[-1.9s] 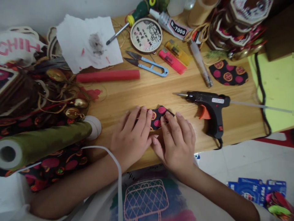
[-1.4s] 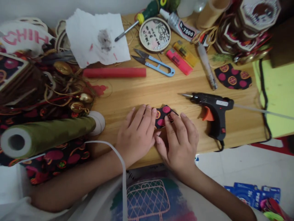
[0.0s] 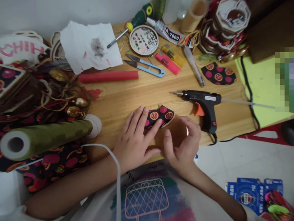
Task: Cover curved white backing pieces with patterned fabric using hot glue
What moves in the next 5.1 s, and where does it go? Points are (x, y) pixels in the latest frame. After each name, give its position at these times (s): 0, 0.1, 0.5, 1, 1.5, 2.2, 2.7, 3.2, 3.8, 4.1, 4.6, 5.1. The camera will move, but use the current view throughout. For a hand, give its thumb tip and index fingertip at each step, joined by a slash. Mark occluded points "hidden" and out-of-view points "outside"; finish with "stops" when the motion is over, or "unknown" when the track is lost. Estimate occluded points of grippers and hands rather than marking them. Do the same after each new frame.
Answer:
black hot glue gun with orange trigger: (205, 103) (205, 103) (205, 103) (205, 103) (205, 103) (205, 103) (204, 103) (204, 102) (209, 107) (207, 110) (206, 114) (196, 122)
left hand: (160, 147)/(160, 119) (159, 146)/(156, 116) (157, 145)/(165, 126) (160, 139)/(160, 130) (150, 122)/(154, 123) (149, 121)/(150, 117) (154, 125)/(159, 112) (152, 123)/(161, 110) (151, 121)/(155, 124) (150, 120)/(153, 123) (149, 119)/(152, 118) (146, 118)/(152, 118)
right hand: (168, 132)/(179, 116) (168, 132)/(179, 117) (174, 131)/(180, 118) (175, 121)/(172, 106) (168, 139)/(171, 124) (195, 120)/(214, 113) (191, 116)/(207, 111) (191, 113)/(205, 109) (196, 119)/(206, 117) (195, 122)/(206, 119) (192, 126)/(206, 120) (183, 134)/(197, 125)

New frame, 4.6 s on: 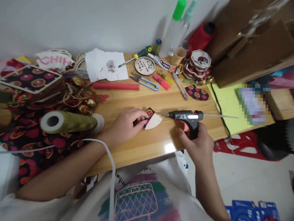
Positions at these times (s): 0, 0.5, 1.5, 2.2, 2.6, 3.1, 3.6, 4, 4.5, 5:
black hot glue gun with orange trigger: (189, 119) (181, 125) (178, 125) (177, 124) (179, 122) (180, 122) (177, 122) (176, 124) (177, 123) (179, 121)
right hand: (179, 128)/(190, 126) (172, 135)/(183, 129) (174, 134)/(179, 127) (173, 133)/(178, 128) (174, 131)/(180, 125) (174, 132)/(180, 125) (170, 132)/(179, 128) (170, 133)/(179, 129) (171, 133)/(179, 129) (171, 131)/(180, 127)

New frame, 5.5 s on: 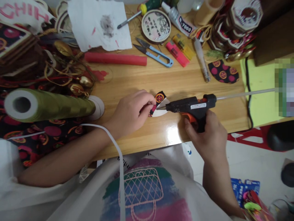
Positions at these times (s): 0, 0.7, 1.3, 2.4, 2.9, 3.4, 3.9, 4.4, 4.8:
right hand: (185, 119)/(195, 112) (188, 119)/(195, 111) (186, 121)/(193, 113) (187, 120)/(194, 112) (189, 119)/(196, 111) (192, 122)/(196, 115) (190, 120)/(197, 113) stops

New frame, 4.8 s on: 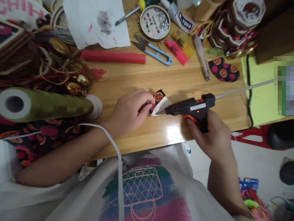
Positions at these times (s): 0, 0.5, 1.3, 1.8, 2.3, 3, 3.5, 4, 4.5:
black hot glue gun with orange trigger: (195, 109) (192, 109) (193, 108) (194, 109) (191, 109) (191, 107) (191, 108) (194, 103) (203, 114)
right hand: (188, 121)/(194, 115) (187, 120)/(193, 113) (188, 121)/(193, 114) (190, 121)/(194, 113) (187, 121)/(192, 115) (187, 119)/(194, 115) (185, 119)/(191, 114) (189, 116)/(195, 111) (193, 125)/(206, 121)

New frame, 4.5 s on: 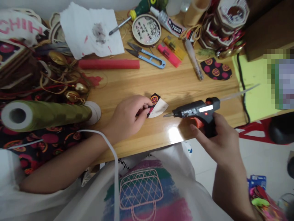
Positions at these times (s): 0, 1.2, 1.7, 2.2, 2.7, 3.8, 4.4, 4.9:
black hot glue gun with orange trigger: (199, 113) (205, 98) stops
left hand: (147, 109)/(152, 107) (151, 137)/(154, 110) (150, 138)/(153, 113) (149, 137)/(149, 109) (150, 138)/(154, 116) (154, 135)/(154, 110) (157, 131)/(154, 107) (151, 137)/(157, 116)
right hand: (190, 125)/(202, 120) (191, 106)/(205, 105) (173, 121)/(173, 111) (159, 123)/(155, 111) (163, 123)/(159, 113) stops

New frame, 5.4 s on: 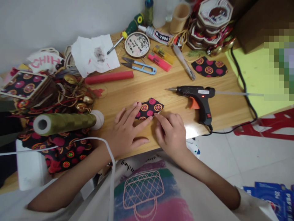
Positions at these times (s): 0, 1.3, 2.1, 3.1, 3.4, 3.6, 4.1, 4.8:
black hot glue gun with orange trigger: (199, 98) (199, 98) (199, 96) (201, 97) (207, 98) (194, 104) (185, 106) (186, 102)
left hand: (148, 139)/(152, 118) (151, 114)/(151, 118) (145, 111)/(146, 116) (142, 112)/(140, 117) (141, 111)/(138, 118) (142, 111)/(138, 118) (140, 111)/(137, 120) (139, 111)/(137, 120)
right hand: (158, 124)/(153, 115) (166, 122)/(161, 111) (192, 113)/(194, 109) (188, 104)/(202, 106) (191, 108)/(206, 107) (179, 115)/(195, 110) (176, 115)/(185, 115) (176, 113)/(185, 109)

